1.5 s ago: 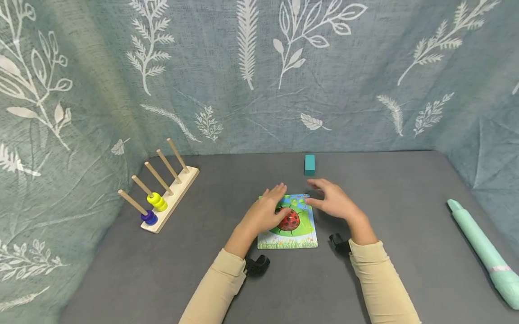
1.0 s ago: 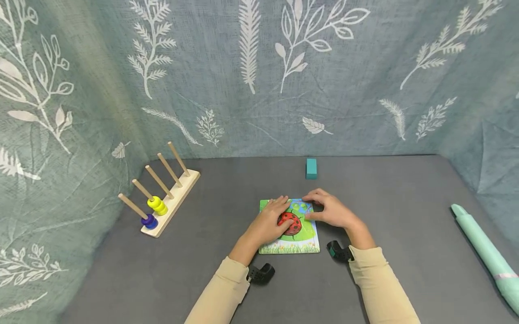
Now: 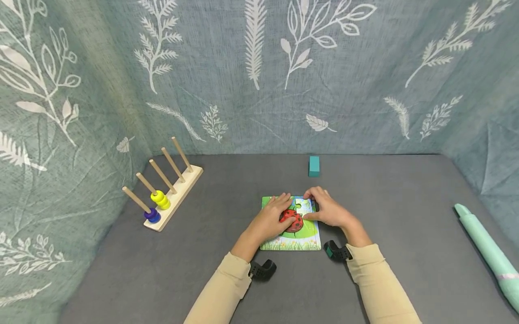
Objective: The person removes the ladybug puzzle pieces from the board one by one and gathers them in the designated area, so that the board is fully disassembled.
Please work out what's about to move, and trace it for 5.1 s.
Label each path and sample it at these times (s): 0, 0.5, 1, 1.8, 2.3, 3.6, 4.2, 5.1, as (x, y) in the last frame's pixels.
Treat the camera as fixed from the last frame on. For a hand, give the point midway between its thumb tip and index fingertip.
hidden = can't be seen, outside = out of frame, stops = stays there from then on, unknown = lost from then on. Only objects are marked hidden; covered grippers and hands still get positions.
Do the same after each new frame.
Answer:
blue and green corner puzzle piece: (305, 205) (303, 206) (309, 199) (380, 197) (394, 202) stops
right hand: (292, 207) (292, 204) (298, 196) (368, 194) (382, 199) (315, 185) (283, 201) (280, 205)

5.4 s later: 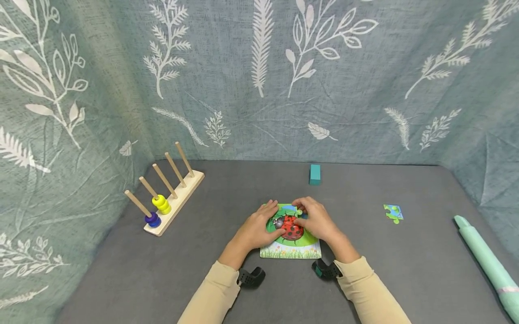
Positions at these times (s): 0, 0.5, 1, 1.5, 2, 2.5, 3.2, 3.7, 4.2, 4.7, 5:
blue, green and red edge puzzle piece: (290, 212) (308, 207) (354, 204) (363, 207) stops
right hand: (281, 211) (300, 205) (344, 202) (353, 205) (354, 206) (346, 202) (299, 208) (268, 213) stops

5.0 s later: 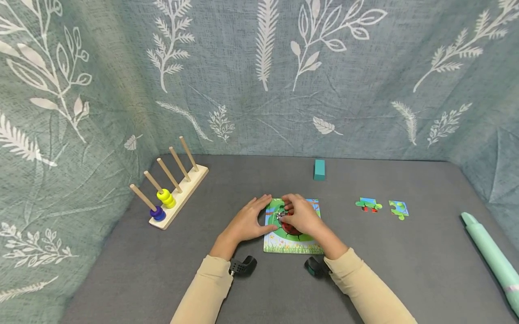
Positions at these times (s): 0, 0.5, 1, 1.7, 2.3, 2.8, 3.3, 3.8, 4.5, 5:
green corner puzzle piece with ladybug eyes: (277, 206) (276, 207) (280, 205) (334, 197) (343, 199) stops
right hand: (270, 207) (270, 207) (276, 202) (327, 195) (336, 196) (329, 195) (302, 218) (300, 223) (300, 224) (301, 218)

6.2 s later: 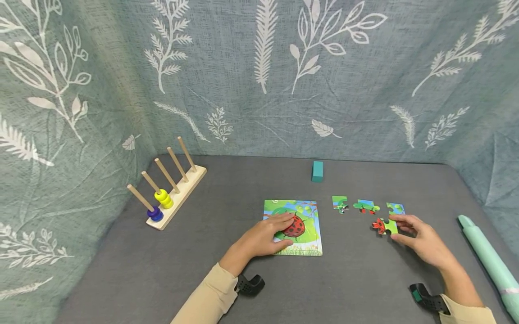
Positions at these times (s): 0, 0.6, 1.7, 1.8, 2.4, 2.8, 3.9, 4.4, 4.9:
lime green and red edge puzzle piece: (385, 227) (402, 234) stops
red black-spotted center puzzle piece: (294, 228) (294, 228) (294, 228) (294, 228) (294, 228) (294, 228) (292, 225) (291, 224) (305, 217)
left hand: (283, 228) (283, 228) (282, 229) (282, 228) (274, 227) (273, 228) unknown
right hand: (374, 223) (391, 230) (391, 221) (386, 220) (325, 210) (291, 213) (283, 225) (283, 222) (296, 215)

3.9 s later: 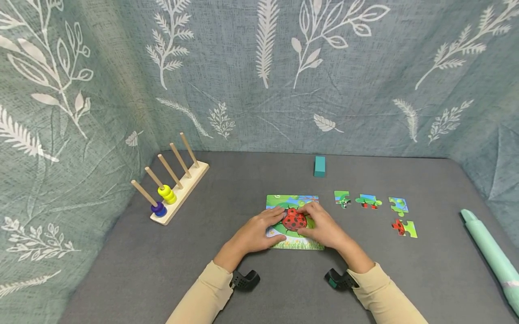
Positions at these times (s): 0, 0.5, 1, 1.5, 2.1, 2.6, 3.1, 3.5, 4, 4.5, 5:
red black-spotted center puzzle piece: (294, 220) (293, 218) (308, 211) (354, 213) (373, 222) stops
right hand: (285, 220) (286, 217) (299, 209) (346, 212) (363, 220) (361, 218) (338, 209) (294, 214) (270, 218) stops

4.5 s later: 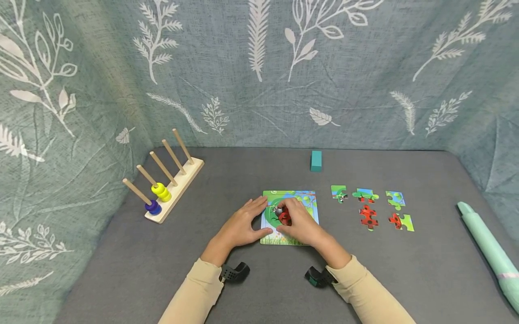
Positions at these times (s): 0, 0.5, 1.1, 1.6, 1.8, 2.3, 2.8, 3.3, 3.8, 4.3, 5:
green edge puzzle piece with ladybug head: (273, 216) (274, 216) (279, 215) (321, 210) (336, 211) (344, 213) stops
right hand: (267, 216) (267, 214) (272, 211) (311, 208) (326, 209) (334, 213) (320, 215) (301, 226) stops

